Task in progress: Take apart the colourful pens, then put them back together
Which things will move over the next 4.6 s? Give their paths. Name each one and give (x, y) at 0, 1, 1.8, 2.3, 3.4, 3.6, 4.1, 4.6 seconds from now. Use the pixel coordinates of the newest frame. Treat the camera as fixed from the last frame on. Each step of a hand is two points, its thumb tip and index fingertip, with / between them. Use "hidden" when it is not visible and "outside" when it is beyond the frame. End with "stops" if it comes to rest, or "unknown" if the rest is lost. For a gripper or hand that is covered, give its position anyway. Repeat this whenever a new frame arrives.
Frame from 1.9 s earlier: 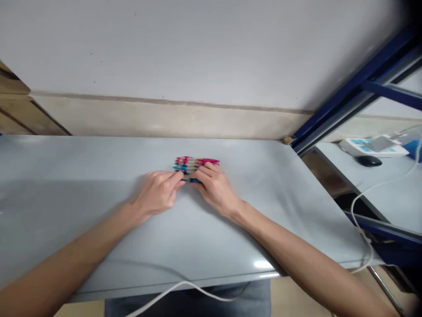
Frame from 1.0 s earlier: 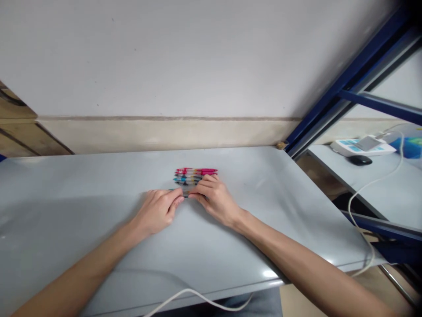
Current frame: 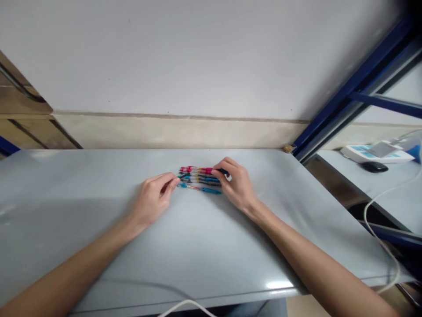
blue pen grip section: (223, 172) hidden (205, 208) (201, 213) (194, 230) (193, 227) (201, 226) (201, 226)
black ink refill: (187, 175) (207, 236) (196, 225) stops
left hand: (178, 180)/(173, 192) (185, 200)/(183, 198) (184, 198)/(184, 205) (183, 198)/(183, 204) (177, 206)/(180, 203) (176, 203)/(179, 201) (179, 205)/(181, 203) (183, 192)/(193, 179)
right hand: (214, 170)/(213, 178) (186, 217)/(188, 223) (186, 219)/(192, 217) (188, 220)/(188, 222) (183, 234)/(185, 234) (186, 223)/(187, 225) (195, 199)/(198, 206) (203, 185)/(201, 188)

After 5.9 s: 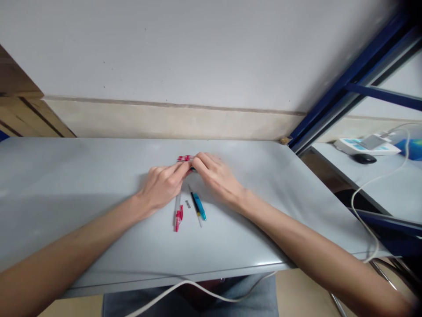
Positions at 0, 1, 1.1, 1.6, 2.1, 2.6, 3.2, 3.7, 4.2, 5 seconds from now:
blue pen grip section: hidden (210, 163) (221, 159) (201, 190) (200, 193) (206, 182) (206, 207) stops
clear pen barrel with blue clip: (189, 167) (177, 162) hidden hidden hidden hidden hidden hidden (171, 209) (173, 214)
red ink refill: hidden (185, 161) (177, 157) (183, 166) (187, 169) (188, 167) (192, 167) (200, 170) (200, 185) (194, 208)
left hand: (183, 169)/(187, 172) (174, 167)/(176, 172) (167, 161)/(168, 169) (177, 170)/(174, 181) (182, 173)/(176, 186) (183, 173)/(179, 185) (187, 176)/(183, 189) (188, 177)/(184, 178) (181, 180)/(169, 185) (178, 186)/(169, 190)
right hand: (197, 166)/(192, 173) (208, 161)/(205, 168) (213, 158)/(210, 164) (189, 193)/(188, 198) (190, 194)/(188, 204) (203, 185)/(198, 185) (199, 182)/(198, 188) (212, 154)/(207, 163) (198, 165)/(208, 182) (198, 182)/(201, 189)

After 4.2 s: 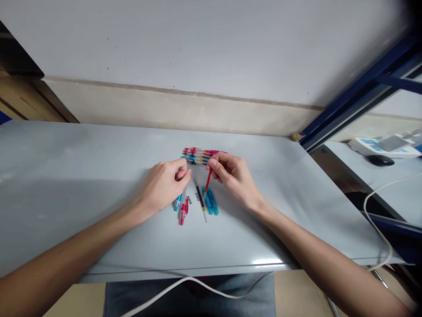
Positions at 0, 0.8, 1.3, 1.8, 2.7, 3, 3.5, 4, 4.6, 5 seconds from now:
red ink refill: (209, 179) (202, 203) stops
black pen grip section: hidden hidden (220, 165) (206, 166) (208, 171) (208, 171) (207, 168) (222, 178) (210, 185) (208, 191)
clear pen barrel with black clip: (193, 162) (193, 162) (192, 164) (193, 163) (192, 171) (193, 171) hidden hidden hidden hidden
black ink refill: hidden hidden hidden hidden hidden hidden (200, 167) (189, 150) (192, 155) (193, 159)
left hand: (187, 172)/(175, 177) (184, 179)/(175, 182) (189, 167)/(194, 164) (183, 163)/(192, 157) (181, 173)/(183, 181) (189, 173)/(185, 184) (189, 171)/(196, 170) (175, 156)/(175, 165) (188, 162)/(178, 176) (189, 165)/(179, 178)
right hand: (208, 158)/(217, 176) (205, 175)/(208, 182) (220, 163)/(214, 165) (206, 163)/(208, 176) (202, 168)/(198, 169) (204, 169)/(201, 175) (211, 169)/(198, 171) (205, 170)/(213, 184) (197, 186)/(193, 192) (191, 194)/(189, 199)

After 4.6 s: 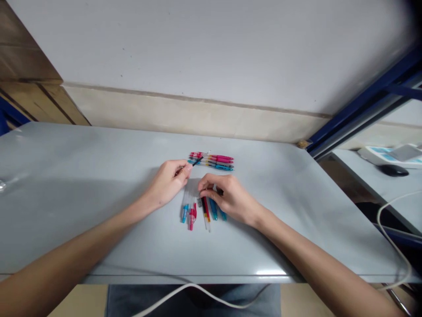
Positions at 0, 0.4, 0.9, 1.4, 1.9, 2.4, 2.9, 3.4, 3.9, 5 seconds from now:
black pen grip section: (217, 190) (214, 195) (230, 195) (227, 207) stops
black ink refill: (199, 159) (200, 163) (203, 163) (208, 160) (215, 168) (215, 187) (208, 204) stops
blue pen grip section: (224, 168) (224, 168) (224, 168) (224, 168) (224, 168) (224, 168) (224, 168) (226, 167) (227, 165) (208, 162)
clear blue-clip pen barrel with dark refill: (196, 163) (196, 163) (196, 163) (196, 163) (196, 163) (196, 163) (196, 163) (196, 163) (204, 161) (193, 162)
left hand: (195, 166)/(185, 179) (196, 169)/(186, 182) (198, 170)/(190, 181) (201, 168)/(193, 183) (207, 176)/(201, 186) (196, 174)/(189, 174) (194, 177)/(188, 178) (194, 178)/(188, 183) (198, 163)/(202, 165) (179, 169)/(188, 171)
right hand: (203, 190)/(199, 196) (197, 198)/(194, 203) (224, 179)/(220, 183) (220, 180)/(220, 189) (229, 154)/(220, 162) (211, 168)/(214, 184) (207, 182)/(217, 191) (219, 174)/(214, 174) (223, 165)/(220, 166) (208, 161)/(202, 164)

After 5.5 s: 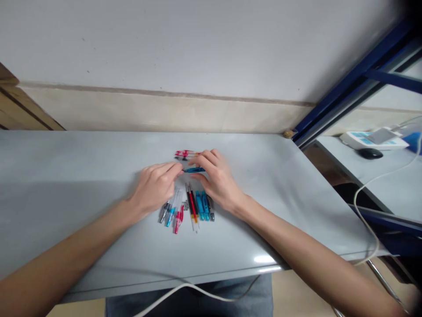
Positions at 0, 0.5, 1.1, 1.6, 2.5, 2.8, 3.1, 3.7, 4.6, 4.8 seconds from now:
blue pen grip section: (195, 170) (195, 173) (193, 173) (197, 178) (216, 188) (216, 188) (221, 185) (205, 187) (187, 208) (187, 208)
left hand: (169, 175)/(179, 180) (166, 176)/(179, 179) (174, 176)/(180, 183) (186, 178)/(184, 179) (176, 171)/(180, 175) (174, 170)/(178, 175) (174, 170)/(177, 175) (174, 168)/(177, 175) (175, 172)/(177, 180) (176, 171)/(175, 180)
right hand: (193, 170)/(187, 168) (190, 174)/(187, 171) (193, 175)/(190, 177) (192, 175)/(191, 180) (203, 161)/(196, 163) (209, 163)/(206, 166) (217, 190)/(217, 187) (205, 175)/(199, 182) (187, 205)/(184, 211) (187, 204)/(182, 211)

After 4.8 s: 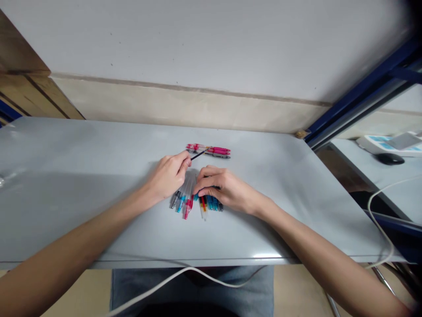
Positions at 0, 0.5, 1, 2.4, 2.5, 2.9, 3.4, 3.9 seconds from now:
blue pen grip section: (201, 192) (200, 192) (211, 172) (234, 180) (233, 182) (231, 199) (222, 198) (222, 198)
left hand: (188, 161)/(187, 170) (188, 162)/(188, 171) (188, 161)/(190, 169) (188, 163)/(190, 170) (188, 163)/(190, 170) (188, 163)/(188, 171) (193, 163)/(195, 169) (189, 159)/(191, 166)
right hand: (198, 192)/(193, 198) (200, 189)/(193, 199) (211, 171)/(205, 171) (234, 182)/(230, 175) (233, 187)/(225, 176) (224, 185)/(220, 179) (215, 153)/(209, 150) (220, 136)/(221, 143)

